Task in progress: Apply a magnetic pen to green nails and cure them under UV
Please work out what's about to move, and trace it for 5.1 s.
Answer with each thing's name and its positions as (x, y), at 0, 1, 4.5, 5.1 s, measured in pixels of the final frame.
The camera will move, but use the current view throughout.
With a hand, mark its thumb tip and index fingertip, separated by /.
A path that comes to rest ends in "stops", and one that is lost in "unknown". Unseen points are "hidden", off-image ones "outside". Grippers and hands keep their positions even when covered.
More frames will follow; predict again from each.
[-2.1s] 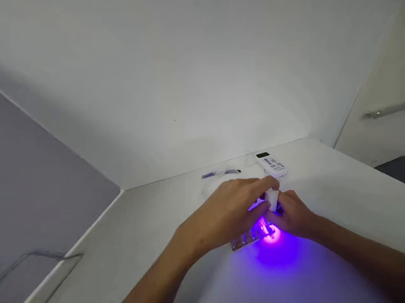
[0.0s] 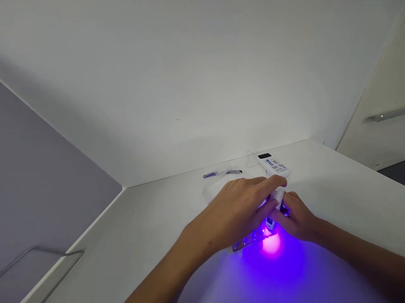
white handheld UV lamp: (275, 203) (271, 188) (270, 199) (270, 199)
gold stand with green nails: (253, 240) (253, 240) (240, 249) (231, 249)
left hand: (272, 199)/(285, 193) (270, 197)/(279, 186) (217, 279)/(220, 267) (208, 277)/(204, 274)
right hand: (267, 207)/(276, 215) (263, 199)/(271, 197) (363, 201)/(352, 186) (212, 199)/(215, 189)

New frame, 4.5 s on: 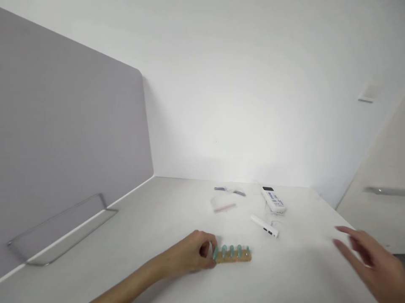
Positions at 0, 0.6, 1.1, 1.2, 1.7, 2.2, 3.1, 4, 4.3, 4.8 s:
gold stand with green nails: (232, 254) (222, 251) (219, 242) (220, 243) (229, 259) (242, 261) (241, 266) stops
pink magnetic pen: (225, 208) (222, 209) (220, 207) (219, 204) (249, 205) (255, 211) (244, 221) stops
left hand: (212, 265)/(214, 260) (204, 264)/(202, 260) (207, 244)/(206, 235) (207, 244)/(207, 236) (216, 255)/(216, 247) (232, 252)/(230, 247) (227, 252)/(230, 245) (229, 250)/(231, 245) stops
right hand: (338, 246)/(333, 233) (219, 209)/(224, 203) (221, 206)/(220, 201) (219, 202)/(218, 197) (245, 206)/(250, 215) (255, 208)/(259, 214) (244, 222)/(242, 226) (244, 223)/(241, 228) (245, 224)/(242, 227) (246, 222)/(244, 229)

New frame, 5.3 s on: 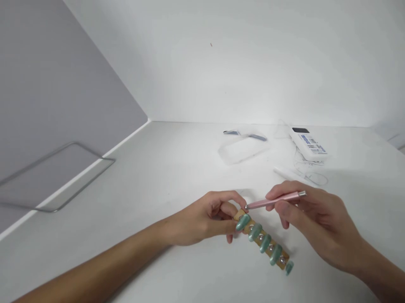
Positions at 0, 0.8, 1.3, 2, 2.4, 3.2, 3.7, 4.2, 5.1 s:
pink magnetic pen: (275, 200) (279, 203) (275, 203) (277, 202) (282, 205) (279, 209) (280, 207) (279, 208) (276, 215)
right hand: (276, 202)/(268, 206) (279, 205)/(275, 217) (274, 206)/(267, 212) (277, 205)/(269, 211) (282, 204)/(275, 217) (278, 208)/(273, 220) (280, 208)/(272, 218) (278, 208)/(272, 217) (277, 216)/(270, 227)

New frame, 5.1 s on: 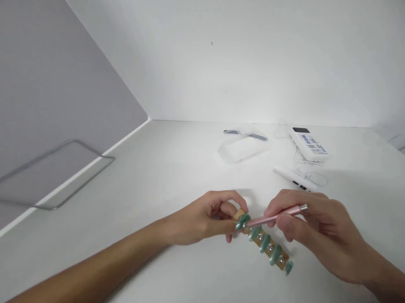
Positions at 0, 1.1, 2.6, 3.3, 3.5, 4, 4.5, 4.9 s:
pink magnetic pen: (275, 216) (277, 202) (277, 218) (283, 200) (278, 210) (281, 209) (294, 189) (289, 202)
left hand: (246, 226)/(250, 219) (246, 229)/(249, 222) (243, 222)/(246, 212) (243, 229)/(248, 220) stops
right hand: (276, 217)/(269, 229) (279, 203)/(268, 207) (280, 219)/(266, 229) (285, 200)/(277, 211) (281, 211)/(271, 219) (282, 207)/(274, 217) (297, 184)/(291, 197) (289, 196)/(286, 210)

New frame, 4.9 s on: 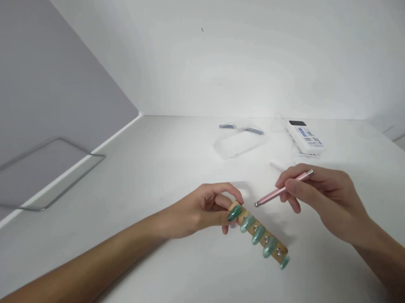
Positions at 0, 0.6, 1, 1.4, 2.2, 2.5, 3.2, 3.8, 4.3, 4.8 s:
pink magnetic pen: (284, 189) (283, 194) (283, 194) (282, 193) (283, 195) (283, 198) (282, 200) (280, 199) (280, 201) (279, 205)
right hand: (284, 182)/(282, 197) (281, 187)/(279, 202) (282, 188)/(279, 203) (280, 188)/(277, 204) (281, 189)/(277, 202) (280, 190)/(278, 207) (279, 193)/(276, 208) (277, 193)/(274, 209) (278, 197)/(276, 213) (276, 202)/(272, 216)

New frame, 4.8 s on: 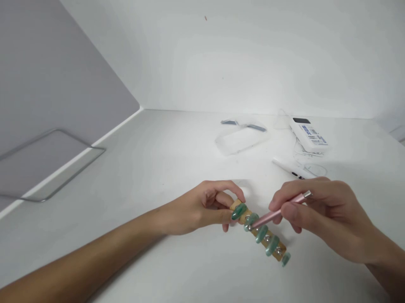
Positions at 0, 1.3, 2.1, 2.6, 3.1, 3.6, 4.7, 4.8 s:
gold stand with green nails: (260, 232) (258, 234) (258, 236) (257, 234) (257, 223) (259, 227) (259, 233) (259, 233)
pink magnetic pen: (281, 210) (283, 208) (286, 191) (290, 195) (291, 188) (284, 205) (282, 210) (282, 211)
left hand: (241, 216)/(245, 207) (238, 218)/(244, 210) (238, 221)/(244, 213) (236, 218)/(242, 209) (234, 210)/(238, 198) (237, 211)/(242, 200) (239, 217)/(245, 209) (240, 216)/(247, 208)
right hand: (278, 207)/(273, 220) (279, 203)/(278, 219) (285, 184)/(282, 201) (290, 189)/(283, 199) (294, 181)/(285, 196) (282, 198)/(276, 212) (276, 203)/(274, 222) (277, 204)/(275, 223)

